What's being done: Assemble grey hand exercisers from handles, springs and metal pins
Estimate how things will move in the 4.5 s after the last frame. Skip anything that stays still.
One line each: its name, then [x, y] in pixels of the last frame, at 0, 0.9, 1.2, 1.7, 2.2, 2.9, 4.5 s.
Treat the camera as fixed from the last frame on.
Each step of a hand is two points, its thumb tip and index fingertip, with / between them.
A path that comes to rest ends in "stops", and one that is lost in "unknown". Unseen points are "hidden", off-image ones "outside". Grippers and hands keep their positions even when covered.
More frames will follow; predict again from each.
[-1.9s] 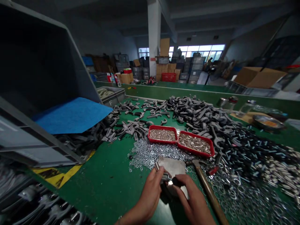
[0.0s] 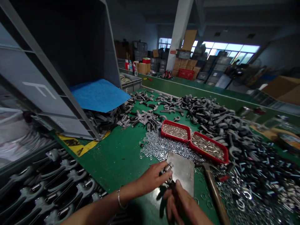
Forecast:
grey T-shaped exerciser handle: [164, 180] [158, 184] [164, 179] [168, 182] [183, 181] [188, 183] hidden
steel coil spring: [167, 168] [166, 164] [168, 167] [170, 168] [183, 172] [188, 176] hidden
black adjustment knob screw: [172, 184] [171, 180] [171, 182] [174, 186] [186, 187] [191, 187] hidden
wooden-handled claw hammer: [214, 189] [214, 189] [214, 189] [214, 189] [214, 189] [214, 189] [221, 188]
left hand: [172, 173]/[172, 175] [172, 167]/[170, 171] [170, 171]/[168, 173] [174, 172]/[172, 175] [188, 175]/[187, 177] [192, 176]/[191, 178] [210, 145]/[207, 145]
right hand: [173, 185]/[167, 198] [169, 183]/[171, 185] [175, 176]/[164, 196] [174, 188]/[170, 193] [191, 184]/[181, 199] [194, 187]/[186, 194] [222, 207]/[221, 196]

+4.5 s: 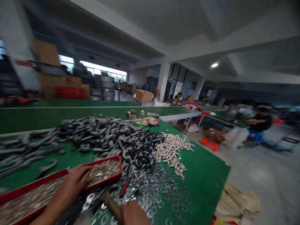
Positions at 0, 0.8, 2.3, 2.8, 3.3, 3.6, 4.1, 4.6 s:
wooden-handled claw hammer: [115, 211] outside outside stops
left hand: [92, 174]/[94, 172] outside outside outside outside outside outside outside
right hand: outside/[123, 214] outside unknown

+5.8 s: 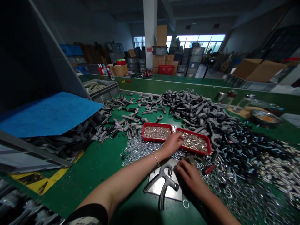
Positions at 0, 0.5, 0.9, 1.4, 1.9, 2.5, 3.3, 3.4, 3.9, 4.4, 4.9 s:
grey T-shaped exerciser handle: [165, 189] [165, 189] [165, 189] [164, 191] [169, 184] [159, 188] [158, 184] [158, 184] [159, 183] [158, 181] [158, 181]
grey hooked exerciser handle: [158, 177] [158, 176] [161, 173] [162, 173] [163, 174] [168, 179] [168, 184] [168, 184] [168, 182] [168, 179] [168, 179]
steel coil spring: [170, 171] [170, 171] hidden hidden hidden hidden [161, 166] stops
black adjustment knob screw: [177, 187] [177, 187] [176, 187] [176, 187] [176, 189] hidden hidden hidden hidden [152, 172] [152, 172]
wooden-handled claw hammer: [195, 169] [195, 169] [196, 172] [197, 175] [196, 184] [206, 202] stops
red-handled awl: [210, 169] [210, 169] [210, 169] [210, 169] [210, 169] [197, 166] [179, 160] [179, 160] [186, 160] hidden hidden
left hand: [182, 142]/[183, 141] [149, 158]/[149, 158] [162, 171]/[161, 174] [167, 175]/[166, 177] [168, 193]/[170, 174] [161, 185]/[160, 166] [161, 183]/[160, 172] [161, 183]/[160, 172] [162, 183]/[160, 171] [154, 130]/[153, 130] [151, 129]/[152, 130]
right hand: [179, 165]/[179, 170] [175, 165]/[175, 168] [174, 167]/[172, 168] [197, 178]/[199, 181] [193, 188]/[186, 172] [216, 172]/[206, 165] [171, 162]/[172, 163] [170, 163]/[172, 164] [174, 164]/[174, 163] [172, 140]/[172, 143] [160, 133]/[162, 133]

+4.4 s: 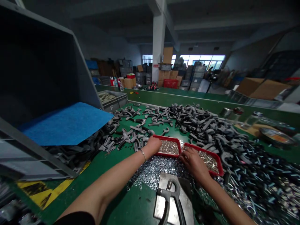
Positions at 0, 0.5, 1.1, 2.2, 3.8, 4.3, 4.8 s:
grey T-shaped exerciser handle: [167, 202] [167, 202] [167, 206] [168, 210] [168, 214] [167, 216] [167, 213]
grey hooked exerciser handle: [178, 201] [178, 201] [179, 205] [179, 187] [180, 216] outside outside
steel coil spring: [169, 184] [169, 184] [170, 185] hidden [173, 192] [179, 201] hidden
black adjustment knob screw: [159, 191] [159, 191] hidden hidden [161, 196] [164, 196] [167, 195]
left hand: [162, 144]/[160, 143] [159, 142]/[159, 143] [170, 192]/[169, 195] [169, 191]/[167, 193] [152, 196]/[154, 195] [164, 195]/[164, 194] [159, 193]/[162, 198]
right hand: [181, 156]/[181, 159] [168, 147]/[170, 147] [182, 196]/[184, 200] [177, 194]/[177, 198] [189, 220]/[176, 206] unknown

